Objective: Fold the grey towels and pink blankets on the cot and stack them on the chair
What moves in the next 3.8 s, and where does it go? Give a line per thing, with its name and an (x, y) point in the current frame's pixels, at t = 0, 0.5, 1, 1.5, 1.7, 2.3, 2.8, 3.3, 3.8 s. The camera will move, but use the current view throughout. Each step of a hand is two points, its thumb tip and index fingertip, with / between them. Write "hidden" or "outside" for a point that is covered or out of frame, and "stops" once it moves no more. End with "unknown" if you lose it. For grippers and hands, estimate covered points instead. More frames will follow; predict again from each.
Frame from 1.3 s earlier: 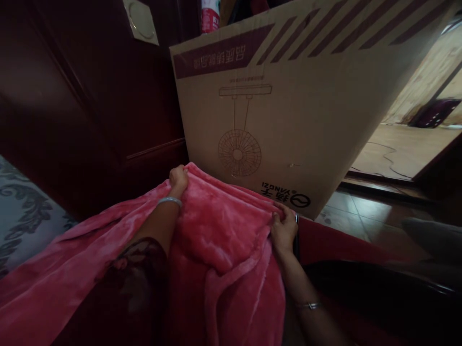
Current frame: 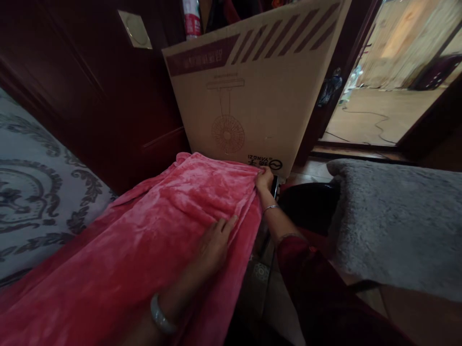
pink fleece blanket: (141, 259) (130, 267) (137, 261) (140, 259) (120, 269) outside outside outside outside
left hand: (219, 242)/(233, 219) (214, 245)/(223, 242) (239, 218)/(235, 210) (244, 217)/(245, 209) (201, 218)/(207, 213) outside outside outside outside
right hand: (261, 170)/(260, 165) (262, 171)/(261, 168) (261, 171)/(260, 167) (262, 171)/(262, 167) (250, 172)/(258, 158) (237, 190)/(238, 183) (210, 327)/(206, 328) (194, 296)/(198, 307) (191, 284)/(195, 292)

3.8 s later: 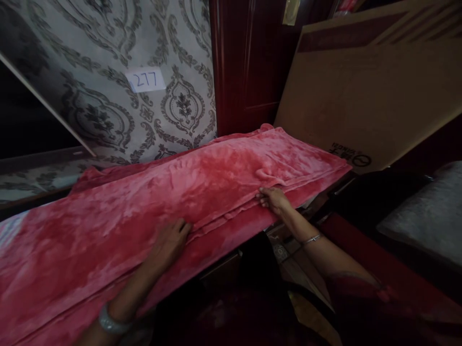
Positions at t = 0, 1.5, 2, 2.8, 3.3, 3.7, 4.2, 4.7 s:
pink fleece blanket: (173, 200) (196, 200) (176, 209) (131, 228) (101, 239) outside outside (162, 210)
left hand: (185, 229)/(189, 232) (178, 251)/(186, 239) outside outside outside outside outside (116, 266)/(125, 252)
right hand: (256, 190)/(259, 192) (256, 209)/(245, 203) unknown

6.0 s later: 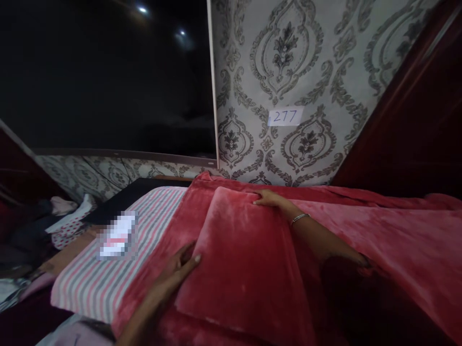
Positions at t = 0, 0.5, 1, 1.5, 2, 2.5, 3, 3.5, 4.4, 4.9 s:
pink fleece blanket: (307, 259) (289, 255) (286, 250) (286, 250) (317, 242) (318, 237) (313, 232) (310, 228) (302, 231) (311, 228)
left hand: (200, 252)/(201, 242) (178, 237)/(177, 215) unknown
right hand: (254, 204)/(251, 196) (247, 182)/(247, 182) (258, 202)/(252, 188) outside outside outside unknown

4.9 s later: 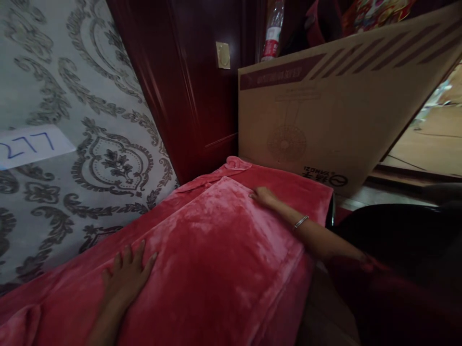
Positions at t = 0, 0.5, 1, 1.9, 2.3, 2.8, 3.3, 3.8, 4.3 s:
pink fleece blanket: (173, 269) (166, 283) (154, 293) (144, 324) stops
left hand: (151, 253)/(141, 242) (160, 250)/(144, 241) outside/(209, 301) (233, 334)/(225, 286) outside/(237, 296) (164, 287)/(155, 264) (166, 288)/(156, 264) (166, 283)/(157, 261) (171, 313)/(162, 276)
right hand: (250, 195)/(251, 195) (271, 202)/(275, 203) (285, 214)/(287, 212) (273, 239)/(269, 216) (266, 265)/(259, 242) (231, 272)/(225, 244) unknown

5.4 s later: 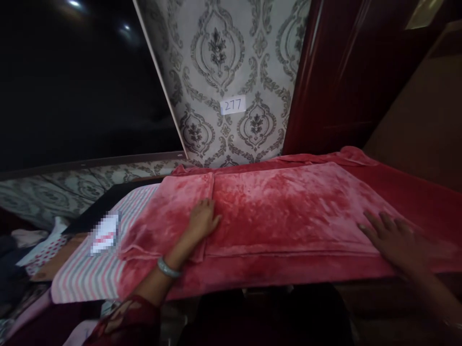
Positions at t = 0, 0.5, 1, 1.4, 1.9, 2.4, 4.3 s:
pink fleece blanket: (242, 211) (239, 212) (241, 214) (237, 210) (233, 208) (236, 212) (248, 193)
left hand: (221, 218)/(218, 207) (202, 199)/(205, 195) (213, 222)/(212, 201) (205, 226)/(206, 210) (181, 184)/(179, 179) (182, 185)/(179, 180) unknown

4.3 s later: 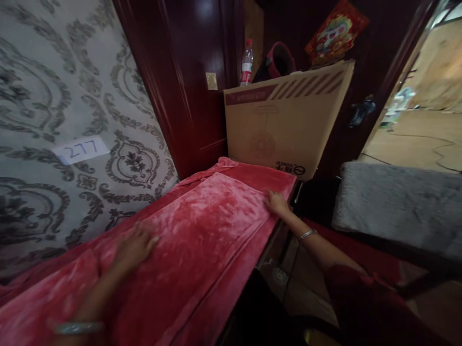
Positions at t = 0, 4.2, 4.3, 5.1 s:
pink fleece blanket: (162, 250) (104, 328) (105, 327) (116, 317)
right hand: (265, 199)/(264, 192) (195, 240)/(189, 226) (192, 232)/(187, 220) (172, 216)/(173, 208)

